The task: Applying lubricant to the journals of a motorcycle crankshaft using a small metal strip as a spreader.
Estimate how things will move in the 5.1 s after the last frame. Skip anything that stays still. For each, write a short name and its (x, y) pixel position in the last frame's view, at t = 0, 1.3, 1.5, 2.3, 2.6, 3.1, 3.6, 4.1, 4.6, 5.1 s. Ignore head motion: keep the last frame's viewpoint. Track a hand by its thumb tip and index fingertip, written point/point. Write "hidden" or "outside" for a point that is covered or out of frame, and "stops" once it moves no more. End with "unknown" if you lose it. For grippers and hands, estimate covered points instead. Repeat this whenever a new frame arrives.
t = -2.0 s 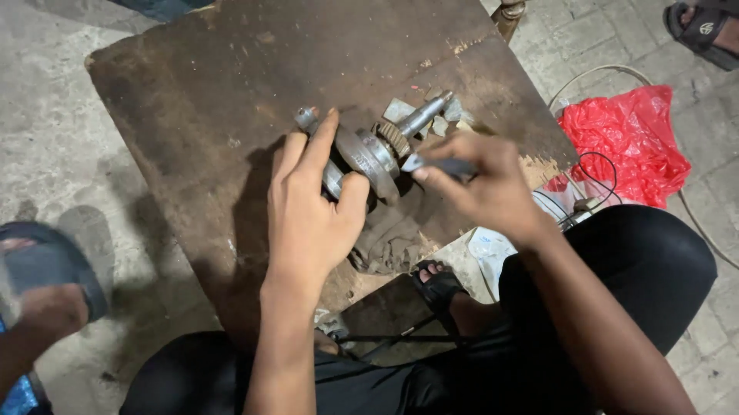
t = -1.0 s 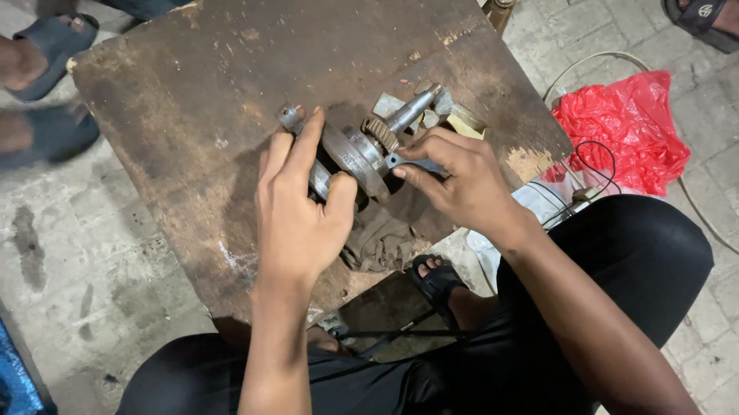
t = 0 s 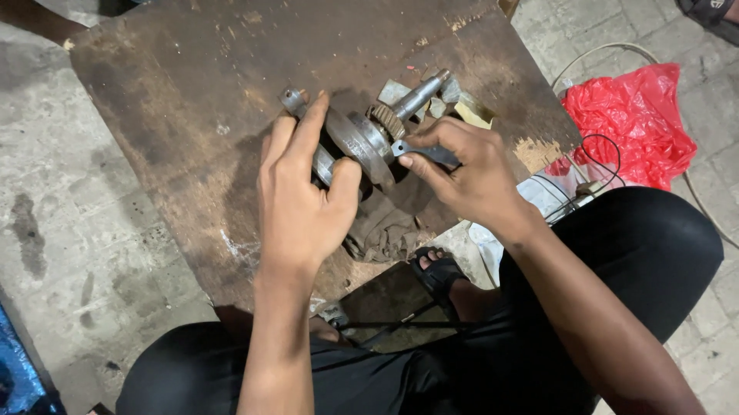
small flat metal strip: (426, 152) (427, 147) (427, 153) (431, 153) (429, 153) (452, 131) (433, 155) (451, 140) (444, 145) (443, 140)
left hand: (336, 167)/(325, 99) (338, 167)/(326, 100) (341, 165)/(331, 97) (350, 171)/(336, 104) stops
right hand: (404, 161)/(412, 151) (407, 157)/(416, 144) (408, 162)/(416, 148) (410, 160)/(415, 147) (411, 158)/(416, 147) (435, 135)/(441, 126) (414, 159)/(418, 148) (430, 145)/(439, 134) (425, 153)/(431, 141) (426, 145)/(432, 136)

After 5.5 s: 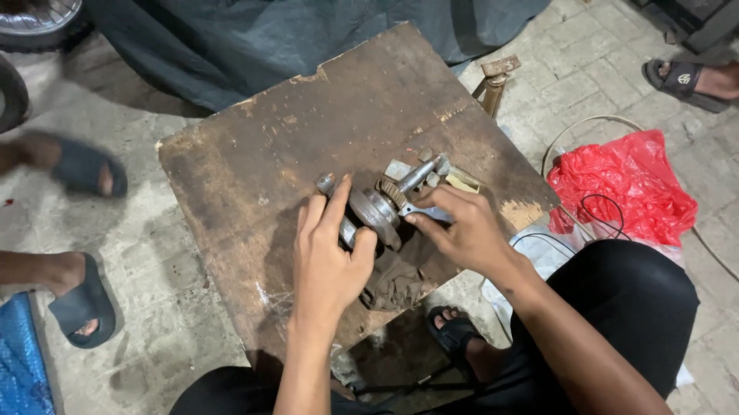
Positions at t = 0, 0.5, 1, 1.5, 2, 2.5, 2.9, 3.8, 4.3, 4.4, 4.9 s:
motorcycle crankshaft: (375, 214) (383, 220) (388, 220) (388, 220) (389, 218) (388, 220) (389, 220) (391, 222) stops
small flat metal strip: (426, 212) (435, 213) (445, 211) (450, 206) (443, 210) (430, 221) (431, 214) (433, 221) stops
left hand: (361, 233)/(350, 183) (377, 241)/(362, 186) (381, 245)/(369, 187) (377, 247)/(368, 186) (379, 247)/(369, 186) (379, 248)/(369, 188) stops
right hand: (412, 216)/(417, 207) (418, 219)/(421, 208) (430, 219)/(430, 205) (438, 207)/(436, 208) (431, 218)/(429, 212) (421, 232)/(417, 215) (424, 223)/(421, 209) (423, 232)/(425, 219) (423, 232)/(424, 220) (422, 230)/(425, 221) (427, 221)/(427, 217)

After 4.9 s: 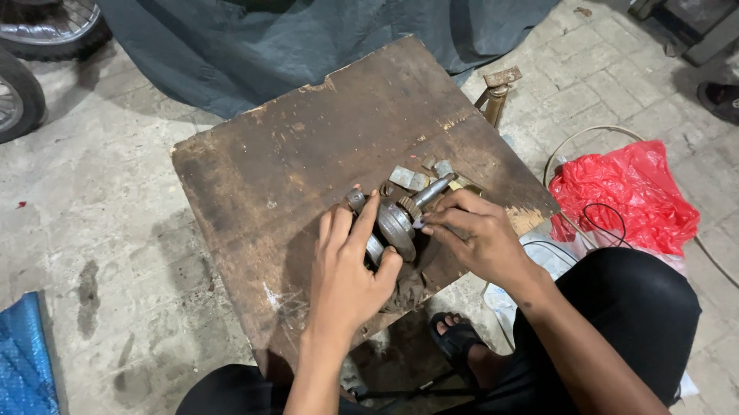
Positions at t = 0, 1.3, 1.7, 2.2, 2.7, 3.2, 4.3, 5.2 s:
small flat metal strip: (435, 227) (441, 227) (440, 230) (448, 213) (446, 225) (442, 229) (441, 228) (450, 226)
right hand: (429, 226)/(429, 222) (426, 240)/(432, 224) (425, 241)/(425, 226) (436, 222)/(436, 210) (432, 236)/(433, 218) (430, 229)/(434, 220) (433, 229)/(436, 215) (440, 231)/(444, 217)

